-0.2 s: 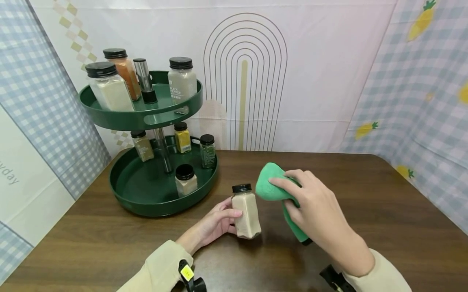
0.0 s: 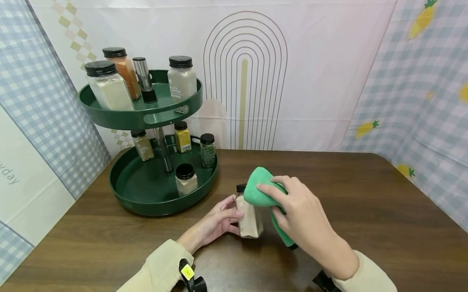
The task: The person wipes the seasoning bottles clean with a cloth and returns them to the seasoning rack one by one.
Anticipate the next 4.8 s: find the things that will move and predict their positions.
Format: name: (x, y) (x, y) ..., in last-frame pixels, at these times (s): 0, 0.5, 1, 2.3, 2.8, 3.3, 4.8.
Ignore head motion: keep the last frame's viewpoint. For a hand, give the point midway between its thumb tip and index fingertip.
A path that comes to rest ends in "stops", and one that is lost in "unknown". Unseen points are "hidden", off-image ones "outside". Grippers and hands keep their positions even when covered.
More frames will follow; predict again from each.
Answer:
glass jar of beige seasoning with black lid: (249, 213) (250, 218) (243, 205) (248, 215) (243, 203) (243, 208) (245, 201)
green cloth with black trim: (268, 199) (268, 205) (267, 220) (264, 207) (259, 228) (282, 195) (268, 225)
left hand: (246, 207) (244, 213) (240, 204) (243, 204) (239, 201) (244, 201) (247, 200)
right hand: (269, 195) (269, 204) (269, 219) (264, 205) (264, 229) (282, 193) (270, 220)

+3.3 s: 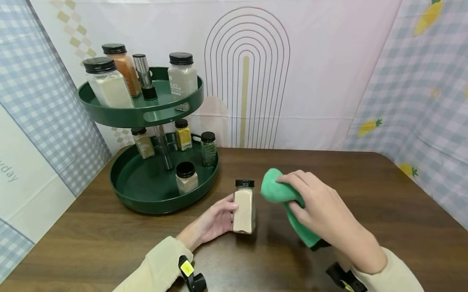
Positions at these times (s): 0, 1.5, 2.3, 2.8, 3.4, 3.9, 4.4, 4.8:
green cloth with black trim: (284, 195) (269, 225) (262, 211) (276, 219) (269, 205) (264, 219) (280, 208) (267, 203)
right hand: (283, 193) (271, 220) (265, 211) (278, 215) (271, 202) (267, 219) (283, 206) (269, 200)

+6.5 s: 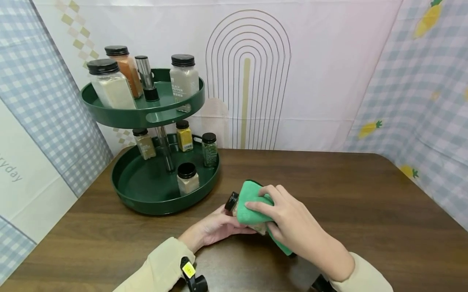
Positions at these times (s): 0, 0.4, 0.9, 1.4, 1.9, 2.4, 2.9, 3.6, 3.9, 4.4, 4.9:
glass jar of beige seasoning with black lid: (237, 210) (244, 210) (250, 213) (250, 218) (247, 214) (249, 206) (254, 217) (253, 219) (248, 212) (246, 206) (251, 211)
green cloth with black trim: (257, 212) (266, 216) (286, 217) (265, 205) (268, 215) (280, 205) (271, 205) (268, 211) (268, 219) (280, 204) (270, 200)
left hand: (252, 213) (253, 212) (253, 208) (253, 210) (251, 205) (248, 199) (255, 209) (254, 209) (252, 204) (250, 200) (250, 205)
right hand: (260, 210) (274, 212) (294, 212) (270, 204) (272, 215) (281, 202) (273, 202) (270, 211) (272, 219) (282, 201) (272, 199)

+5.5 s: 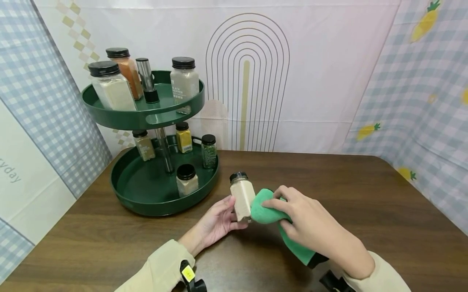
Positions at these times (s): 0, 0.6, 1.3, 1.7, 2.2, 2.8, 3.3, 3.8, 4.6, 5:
green cloth with black trim: (273, 213) (261, 205) (271, 206) (266, 204) (274, 203) (262, 207) (266, 199) (269, 212) (265, 207) (274, 207)
left hand: (242, 195) (240, 200) (238, 199) (240, 200) (238, 198) (240, 197) (242, 198) (240, 197) (236, 192) (231, 188)

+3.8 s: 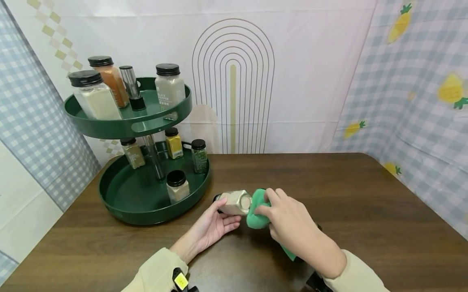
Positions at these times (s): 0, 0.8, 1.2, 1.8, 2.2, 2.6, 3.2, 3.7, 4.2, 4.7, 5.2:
green cloth with black trim: (260, 213) (256, 208) (265, 208) (257, 207) (266, 201) (257, 207) (263, 201) (262, 201) (267, 209) (262, 204) (275, 193)
left hand: (231, 200) (227, 195) (222, 191) (222, 191) (223, 191) (224, 193) (223, 193) (231, 199) (227, 195) (227, 196) (230, 197)
right hand: (268, 214) (258, 211) (269, 208) (264, 208) (271, 202) (262, 207) (271, 203) (269, 203) (275, 207) (267, 205) (277, 194)

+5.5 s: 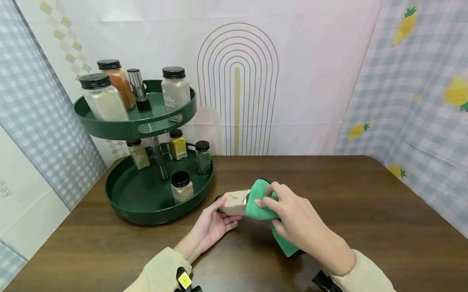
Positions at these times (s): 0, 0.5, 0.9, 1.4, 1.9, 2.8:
glass jar of beige seasoning with black lid: (235, 203) (236, 202) (230, 200) (156, 176) (139, 179) (171, 191)
green cloth with black trim: (264, 208) (272, 209) (279, 210) (289, 223) stops
left hand: (231, 197) (229, 195) (232, 186) (162, 159) (140, 164) (175, 182)

